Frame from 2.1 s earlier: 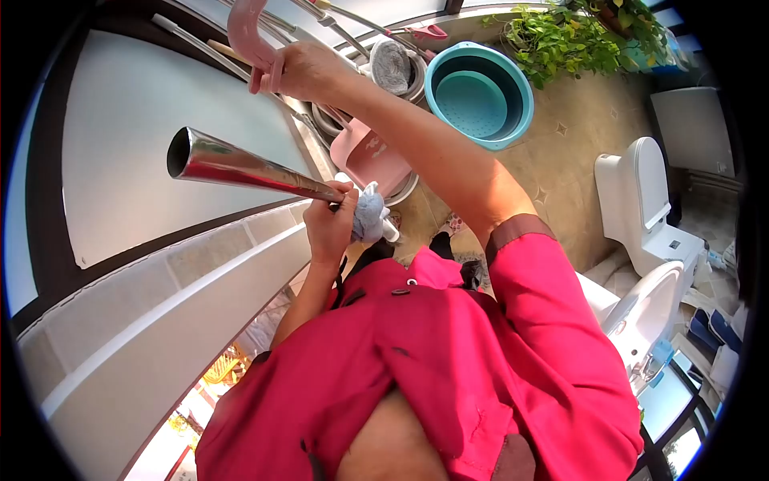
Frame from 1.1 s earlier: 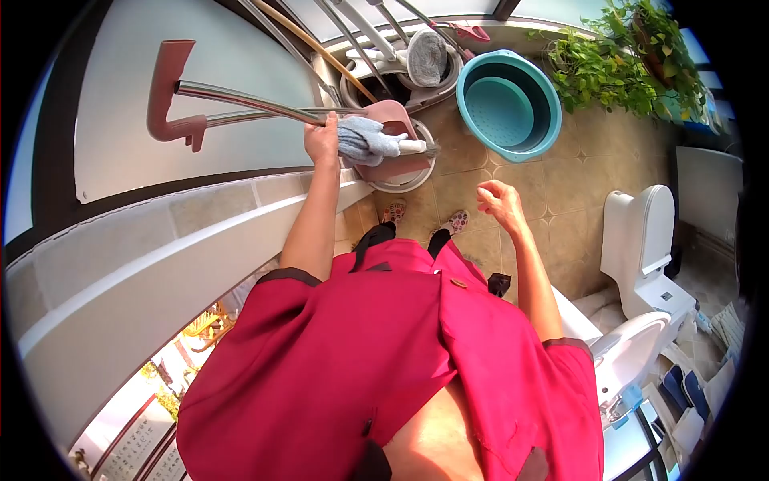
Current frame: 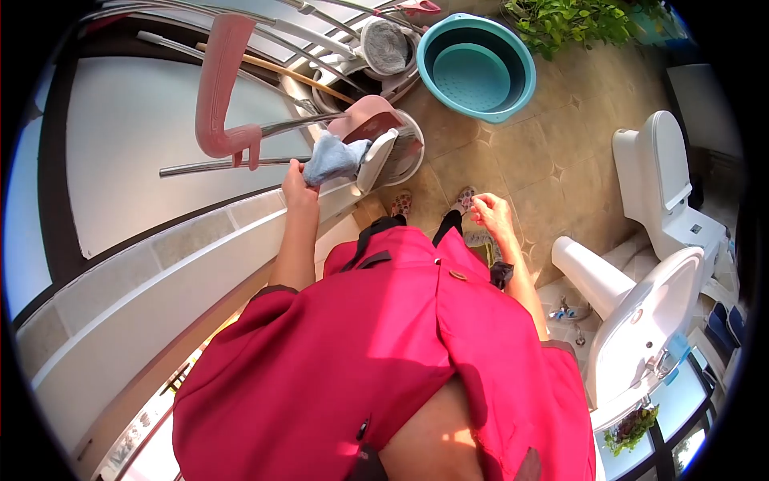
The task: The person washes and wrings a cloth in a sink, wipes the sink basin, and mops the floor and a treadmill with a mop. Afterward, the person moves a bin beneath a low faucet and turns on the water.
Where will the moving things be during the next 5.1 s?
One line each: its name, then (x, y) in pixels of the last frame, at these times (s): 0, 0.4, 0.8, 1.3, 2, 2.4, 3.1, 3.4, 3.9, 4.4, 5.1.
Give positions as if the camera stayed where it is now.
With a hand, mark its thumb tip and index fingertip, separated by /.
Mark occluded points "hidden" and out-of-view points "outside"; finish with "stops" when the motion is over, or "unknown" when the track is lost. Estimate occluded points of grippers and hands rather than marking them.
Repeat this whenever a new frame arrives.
broom with steel handle: (288, 160) (340, 126) (340, 126) (340, 126) (340, 126) (340, 126) (340, 126) (340, 126) (340, 126) (340, 126) hidden
gray-blue cloth: (334, 159) (322, 201) (357, 243) (653, 275) (653, 304) (653, 304) (654, 305) (653, 319) (651, 330) (658, 346) (664, 328)
chrome faucet lever: hidden hidden hidden (696, 394) (670, 372) (665, 376) stops
left hand: (292, 157)/(300, 161) (225, 195)/(235, 209) (371, 198)/(380, 209) (657, 170)/(654, 184) (702, 163)/(699, 167) (721, 161)/(719, 165) (714, 254)/(710, 254) (696, 304)/(692, 302) (671, 327)/(669, 325) (678, 318)/(671, 314) (663, 334)/(654, 337)
right hand: (475, 199)/(472, 201) (463, 187)/(459, 187) (398, 225)/(384, 209) (668, 357)/(677, 353) (674, 378)/(674, 363) (663, 336)/(660, 334) (653, 308)/(646, 313) (646, 328)/(643, 330) (628, 349)/(624, 346) (652, 350)/(646, 354) (665, 328)/(662, 325)

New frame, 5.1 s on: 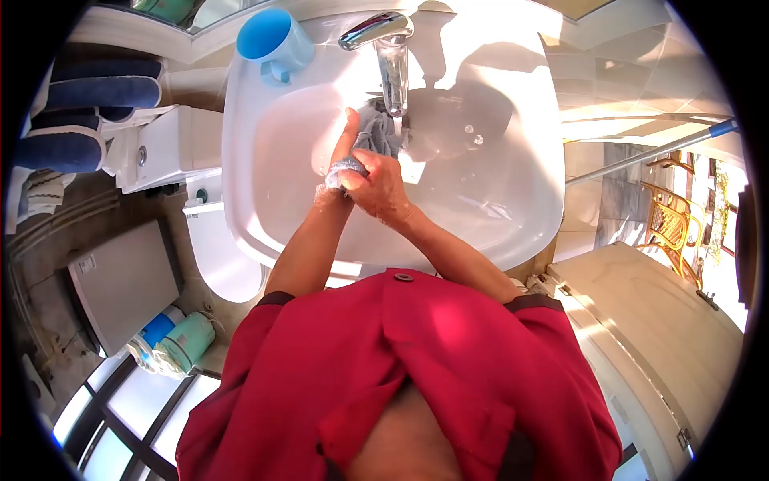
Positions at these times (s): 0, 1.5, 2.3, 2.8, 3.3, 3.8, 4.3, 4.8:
gray-blue cloth: (367, 144) (318, 77) (398, 154) (367, 154) (342, 162) (373, 150) (387, 152) (439, 81)
blue plastic mug: (274, 42) (186, 57) (280, 58) (269, 50) stops
left hand: (353, 113)/(387, 120) (187, 80)/(198, 89) (273, 62)/(277, 69) (248, 101)/(248, 99) (314, 136)/(353, 139) (342, 152)/(353, 149) (366, 140)/(371, 131) (397, 131)/(395, 122)
right hand: (365, 145)/(369, 147) (256, 73)/(267, 68) (395, 204)/(397, 200) (404, 142)/(404, 145) (312, 197)/(322, 182) (388, 132)/(396, 121) (396, 110)/(401, 111) (464, 51)/(472, 39)

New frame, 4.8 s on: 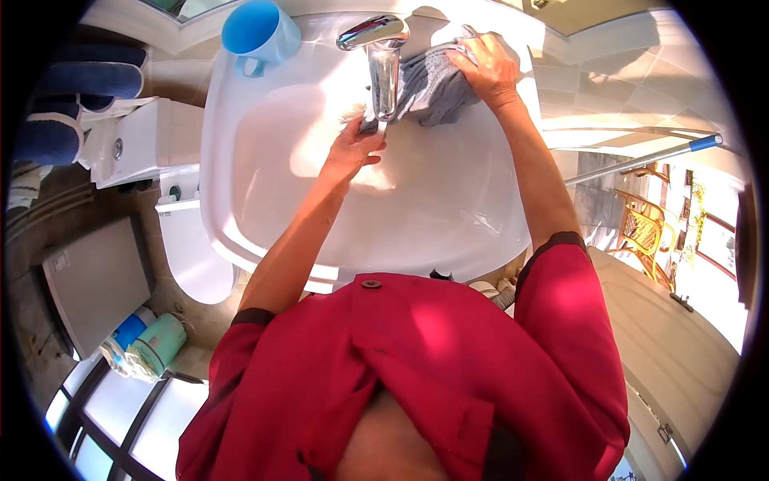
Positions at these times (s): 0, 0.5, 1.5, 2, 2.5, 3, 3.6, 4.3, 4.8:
gray-blue cloth: (427, 87) (433, 179) (347, 159) (344, 154) (372, 134) (335, 164) (308, 160) (317, 167) (356, 148)
left hand: (381, 135)/(378, 125) (381, 181)/(384, 169) (307, 166)/(316, 153) (305, 166)/(313, 155) (309, 134)/(288, 109) (313, 133)/(337, 136) (293, 134)/(318, 132) (300, 134)/(327, 133) (317, 151)/(318, 152)
right hand: (453, 58)/(462, 48) (481, 187)/(482, 186) (375, 141)/(379, 140) (365, 129)/(375, 127) (432, 141)/(441, 122) (307, 140)/(328, 143) (292, 208)/(297, 192) (304, 198)/(308, 177) (398, 134)/(413, 116)

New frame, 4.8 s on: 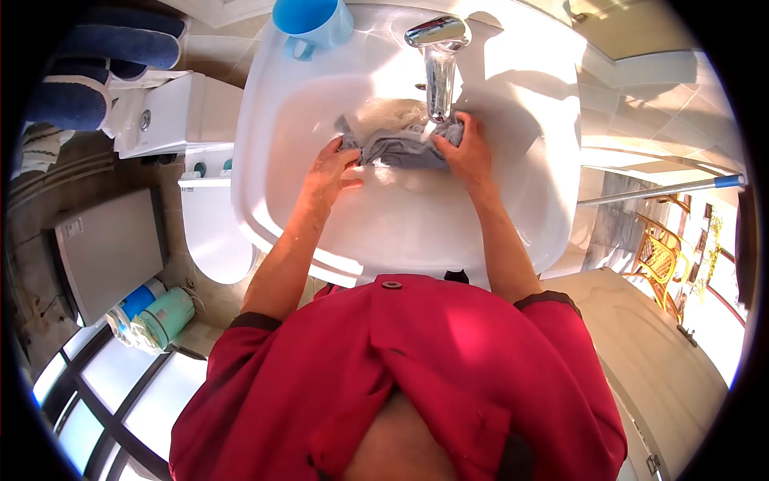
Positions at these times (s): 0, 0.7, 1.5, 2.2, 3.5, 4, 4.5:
gray-blue cloth: (396, 144) (408, 141) (395, 142) (404, 135) (403, 152) (486, 212) (485, 175)
left hand: (358, 143)/(357, 144) (363, 137)/(361, 132) (364, 135)/(366, 145) (347, 127)/(330, 115) (397, 180)/(381, 128) (437, 150)/(456, 119) (455, 171)/(454, 137)
right hand: (439, 136)/(456, 120) (455, 132)/(466, 126) (429, 133)/(444, 120) (491, 147)/(501, 145) (421, 150)/(425, 139) (549, 232)/(562, 225) (528, 215)/(549, 205)

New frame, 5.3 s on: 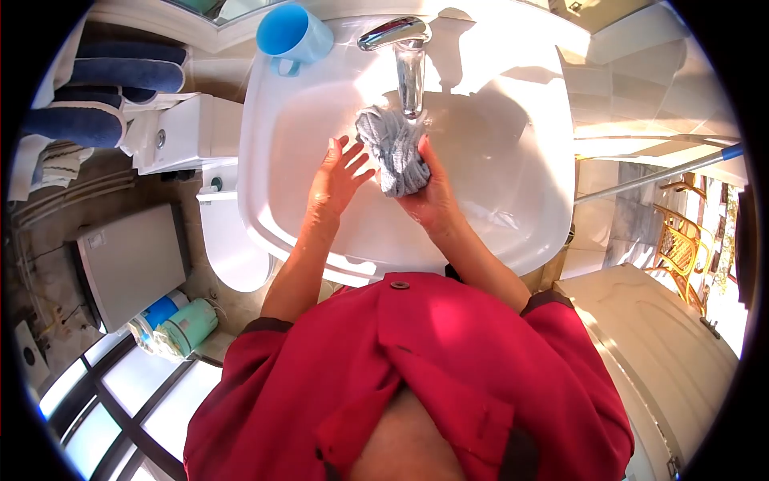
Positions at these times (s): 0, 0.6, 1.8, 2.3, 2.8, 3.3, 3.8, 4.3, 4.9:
gray-blue cloth: (393, 149) (393, 148) (347, 146) (399, 152) (391, 182) (333, 198) (342, 167) (347, 184) (378, 174)
left hand: (330, 141)/(352, 138) (400, 121)/(397, 98) (345, 148)/(325, 131) (381, 143)/(391, 139) (406, 186)/(403, 179) (337, 155)/(335, 152) (329, 137)/(311, 136) (355, 143)/(365, 151) (404, 157)/(403, 150)
right hand: (430, 134)/(396, 130) (371, 156)/(379, 151) (405, 122)/(402, 127) (394, 153)/(399, 128) (356, 243)/(355, 236) (341, 186)/(325, 154) (401, 150)/(397, 136) (338, 200)/(335, 194) (358, 223)/(356, 218)

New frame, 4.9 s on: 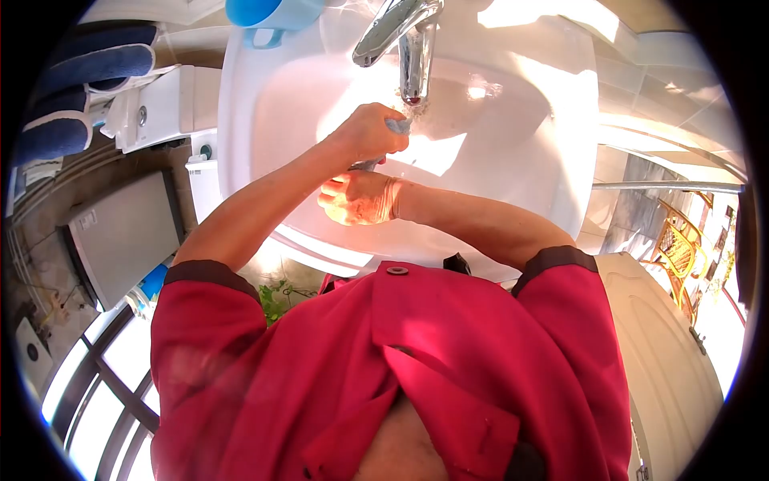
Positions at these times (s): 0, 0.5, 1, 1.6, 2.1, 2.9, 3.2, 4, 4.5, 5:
gray-blue cloth: (373, 156) (356, 167) (320, 203) (606, 149) (546, 107) (328, 26) (239, 56) (290, 186) (419, 208) (508, 210)
chrome faucet lever: (392, 26) (392, 26) (392, 26) (392, 26) (392, 26) (392, 26) (392, 26) (392, 26) (397, 19) outside
blue plastic mug: (274, 12) (274, 12) (274, 12) (274, 12) (274, 12) outside (162, 39) (260, 18) (258, 10) (258, 10)
left hand: (403, 141)/(403, 129) (353, 106)/(344, 110) (304, 145)/(304, 156) (278, 180)/(266, 160) (277, 203)/(270, 187) (266, 28)/(259, 30) (164, 53)/(175, 59) (263, 39)/(254, 36) (349, 44)/(393, 78) (388, 81)/(397, 89)
right hand: (348, 209)/(346, 203) (456, 166)/(451, 129) (396, 181)/(396, 142) (623, 162)/(615, 145) (545, 143)/(556, 121) (336, 51)/(342, 23) (247, 89)/(239, 57) (323, 198)/(302, 190) (451, 230)/(433, 204) (529, 244)/(528, 209)

